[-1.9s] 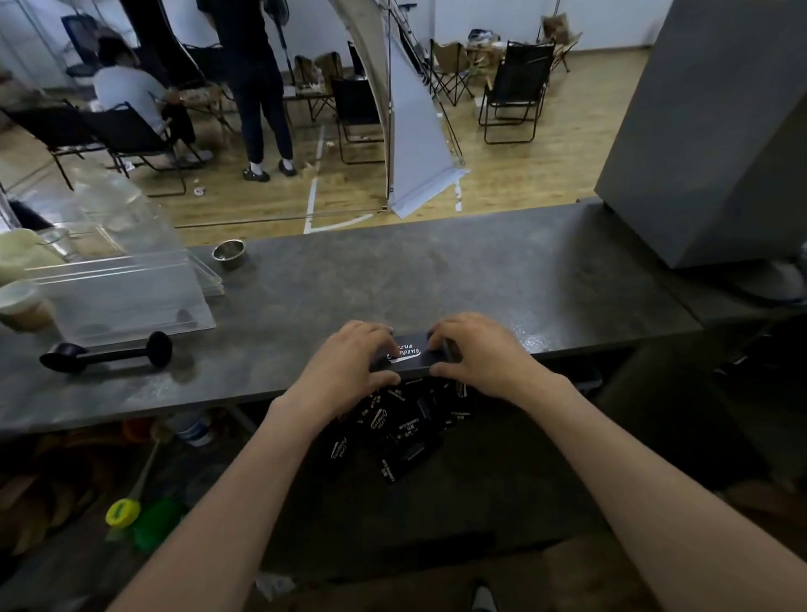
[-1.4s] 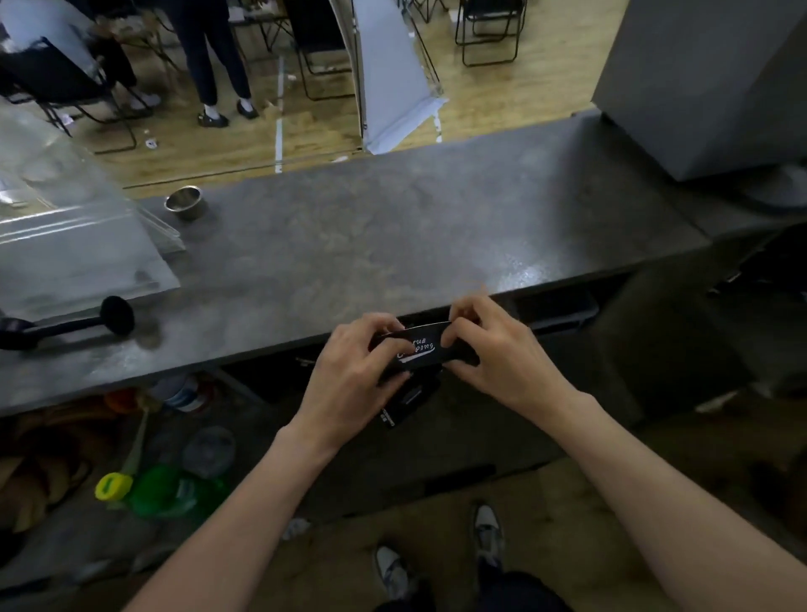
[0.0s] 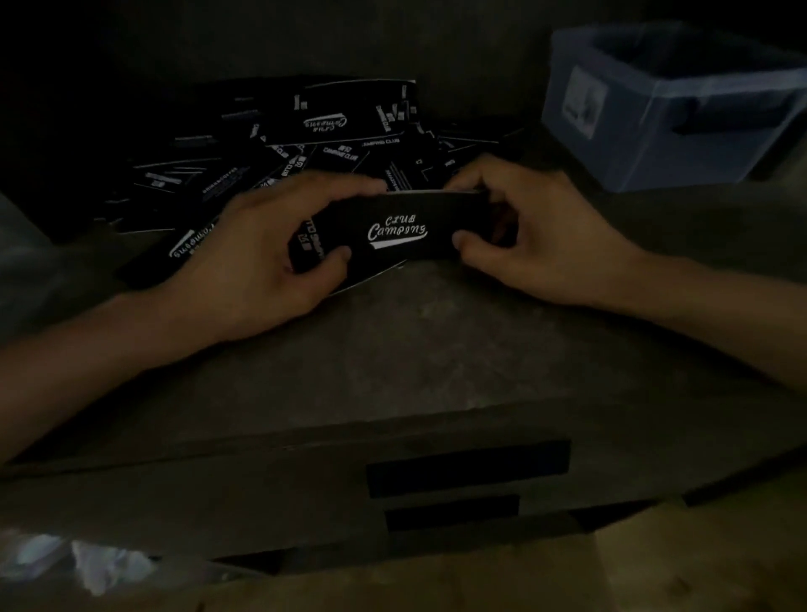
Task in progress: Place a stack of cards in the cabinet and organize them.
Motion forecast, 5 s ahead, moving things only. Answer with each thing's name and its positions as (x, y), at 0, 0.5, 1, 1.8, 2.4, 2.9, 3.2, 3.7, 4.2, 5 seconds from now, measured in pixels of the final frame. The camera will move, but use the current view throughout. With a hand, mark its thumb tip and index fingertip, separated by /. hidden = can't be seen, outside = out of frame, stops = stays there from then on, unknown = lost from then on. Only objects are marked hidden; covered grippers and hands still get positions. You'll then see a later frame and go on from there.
stack of black cards: (393, 230) (382, 225) (338, 204) (337, 220) (265, 166) (258, 162) (295, 190) (308, 197) (305, 199) (302, 210)
black card with white logo: (340, 121) (340, 121) (349, 138) (406, 120) (300, 132) (275, 111) hidden hidden hidden hidden
black card with white logo: hidden hidden hidden hidden hidden (326, 210) (378, 126) (340, 112) (352, 151) hidden
left hand: (347, 250)/(372, 182) (339, 232)/(354, 192) (305, 210)/(310, 198) (313, 226)/(312, 204) (241, 165)/(230, 100) (222, 155)/(237, 113) (262, 190)/(283, 155) (281, 215)/(263, 154) (281, 219)/(250, 169) (278, 212)/(293, 191)
right hand: (454, 231)/(445, 197) (441, 239)/(427, 204) (362, 161)/(369, 142) (399, 97)/(410, 18) (363, 149)/(342, 130) (366, 220)/(360, 165) (421, 135)/(411, 77) (333, 101)/(333, 94) (377, 144)/(361, 124) (441, 146)/(417, 140)

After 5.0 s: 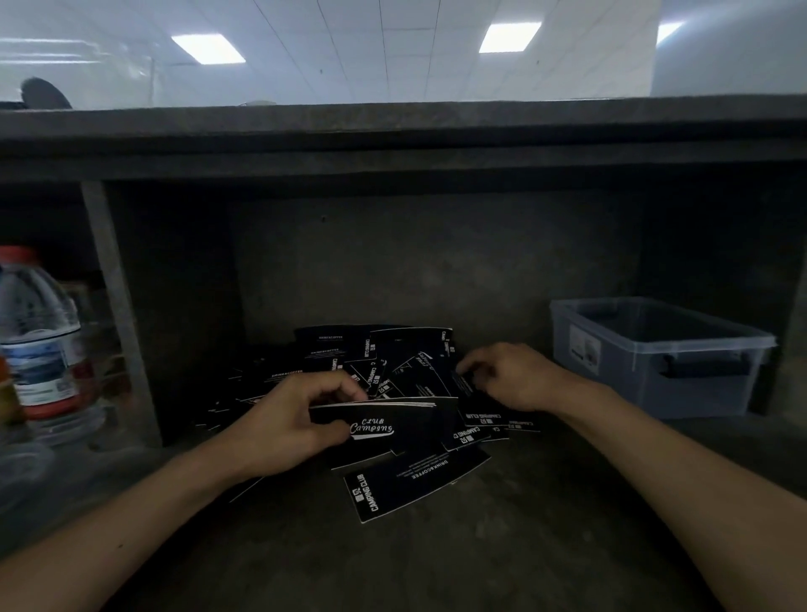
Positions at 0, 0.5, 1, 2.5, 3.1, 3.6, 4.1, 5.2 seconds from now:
black card with white logo: (474, 423) (465, 419) (436, 413) hidden hidden hidden hidden hidden
black card with white logo: hidden hidden hidden hidden hidden (512, 416) (441, 423) hidden
left hand: (351, 427)/(369, 412) (350, 424)/(364, 415) (357, 432)/(367, 356) (364, 435)/(378, 384) (360, 431)/(386, 394) (357, 434)/(384, 412) (361, 435)/(384, 384) (368, 438)/(385, 393)
right hand: (476, 377)/(456, 372) (481, 409)/(476, 384) (424, 372)/(417, 375) (445, 350)/(429, 356) (484, 409)/(441, 372) (498, 412)/(501, 399) (447, 350)/(443, 362) (441, 355)/(437, 374)

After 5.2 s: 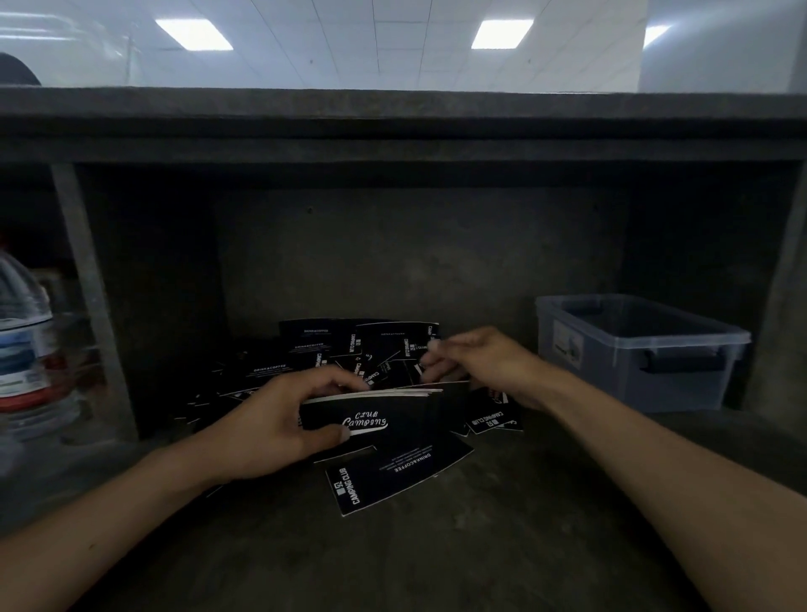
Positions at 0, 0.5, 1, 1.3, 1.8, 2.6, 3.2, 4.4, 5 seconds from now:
black card with white logo: hidden (472, 348) (433, 391) hidden hidden hidden hidden hidden hidden
black card with white logo: hidden hidden hidden (456, 377) (476, 312) hidden hidden hidden hidden
black card with white logo: hidden hidden hidden (464, 414) (464, 414) (469, 415) (440, 412) hidden hidden
left hand: (351, 431)/(369, 386) (353, 433)/(365, 398) (352, 431)/(365, 378) (353, 429)/(367, 392) (354, 430)/(361, 410) (341, 427)/(366, 396) (351, 427)/(370, 393) (354, 432)/(358, 345) (356, 424)/(360, 392)
right hand: (426, 348)/(422, 367) (492, 350)/(487, 343) (441, 350)/(441, 349) (453, 394)/(456, 368) (474, 330)/(490, 289) (461, 434)/(460, 403) (450, 385)/(462, 367) (438, 353)/(423, 339) (485, 426)/(467, 394)

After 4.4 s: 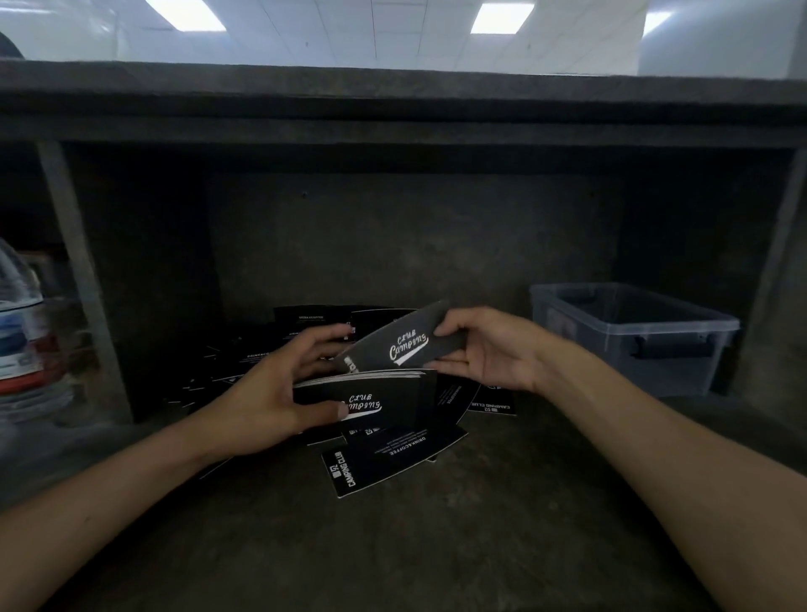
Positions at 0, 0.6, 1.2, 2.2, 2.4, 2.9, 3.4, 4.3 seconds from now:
stack of black cards: (363, 403) (362, 400) (361, 397) (364, 398) (362, 400) (367, 402) (341, 367) (353, 372)
black card with white logo: (497, 396) (497, 396) (497, 396) (497, 396) (513, 391) (488, 382) (359, 340) hidden
black card with white text: (392, 454) (392, 454) (392, 454) (392, 454) (392, 454) (392, 454) (392, 454) (354, 374)
left hand: (348, 416)/(353, 330) (350, 407)/(354, 376) (350, 406)/(359, 382) (348, 407)/(361, 354) (350, 407)/(362, 374) (351, 410)/(365, 374) (327, 381)/(331, 339) (324, 382)/(341, 343)
right hand: (432, 338)/(418, 325) (477, 411)/(461, 380) (467, 365)/(465, 365) (439, 334)/(417, 341) (519, 386)/(482, 374) (498, 373)/(484, 358) (448, 413)/(427, 385) (397, 374)/(411, 358)

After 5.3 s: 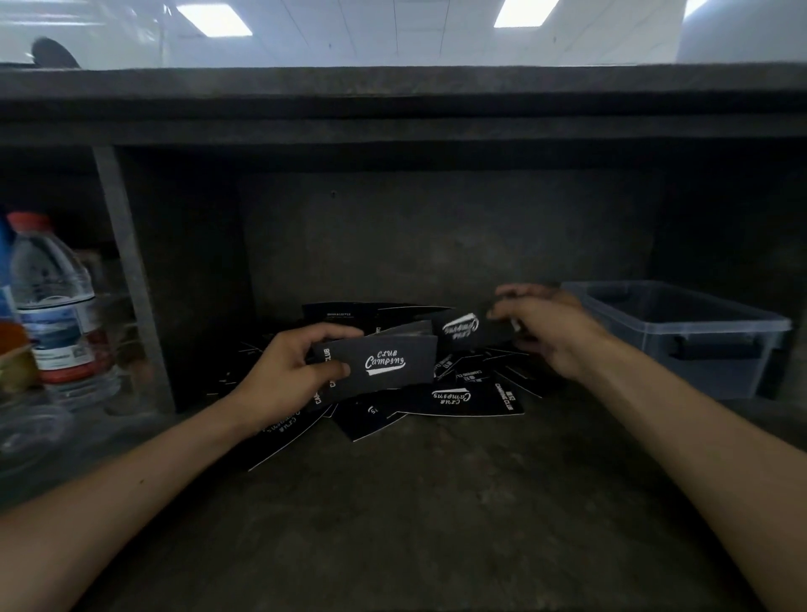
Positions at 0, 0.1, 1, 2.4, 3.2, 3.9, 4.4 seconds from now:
stack of black cards: (376, 362) (382, 373) (393, 396) (398, 398) (396, 400) (410, 403) (405, 401)
left hand: (346, 369)/(362, 334) (351, 378)/(369, 343) (356, 397)/(379, 361) (365, 405)/(388, 347) (363, 415)/(385, 392) (376, 414)/(394, 390) (372, 416)/(385, 397)
right hand: (483, 317)/(490, 293) (478, 299)/(493, 274) (461, 356)/(435, 358) (479, 340)/(455, 329) (436, 365)/(427, 347) (452, 350)/(456, 349) (523, 336)/(512, 338)

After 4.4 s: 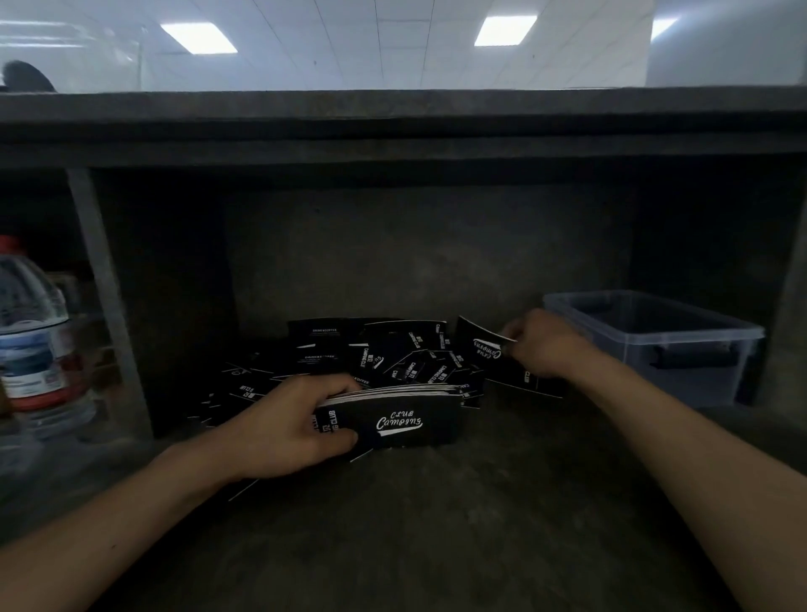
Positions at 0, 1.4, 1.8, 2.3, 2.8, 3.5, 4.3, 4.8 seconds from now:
stack of black cards: (391, 419) (386, 420) (384, 425) (383, 425) (380, 428) (384, 424) (385, 424) (376, 429)
black card with white logo: hidden (475, 336) (453, 363) (415, 385) hidden hidden hidden hidden
black card with white logo: hidden hidden hidden hidden hidden (463, 377) (407, 386) hidden
left hand: (357, 436)/(371, 416) (355, 422)/(379, 391) (349, 425)/(369, 396) (350, 427)/(363, 396) (346, 432)/(358, 425) (351, 424)/(380, 401) (355, 432)/(368, 356) (342, 438)/(355, 428)
right hand: (508, 348)/(498, 351) (471, 330)/(482, 263) (473, 318)/(454, 313) (459, 385)/(438, 384) (440, 371)/(421, 384) (458, 358)/(454, 331) (428, 379)/(422, 376) (432, 381)/(397, 388)

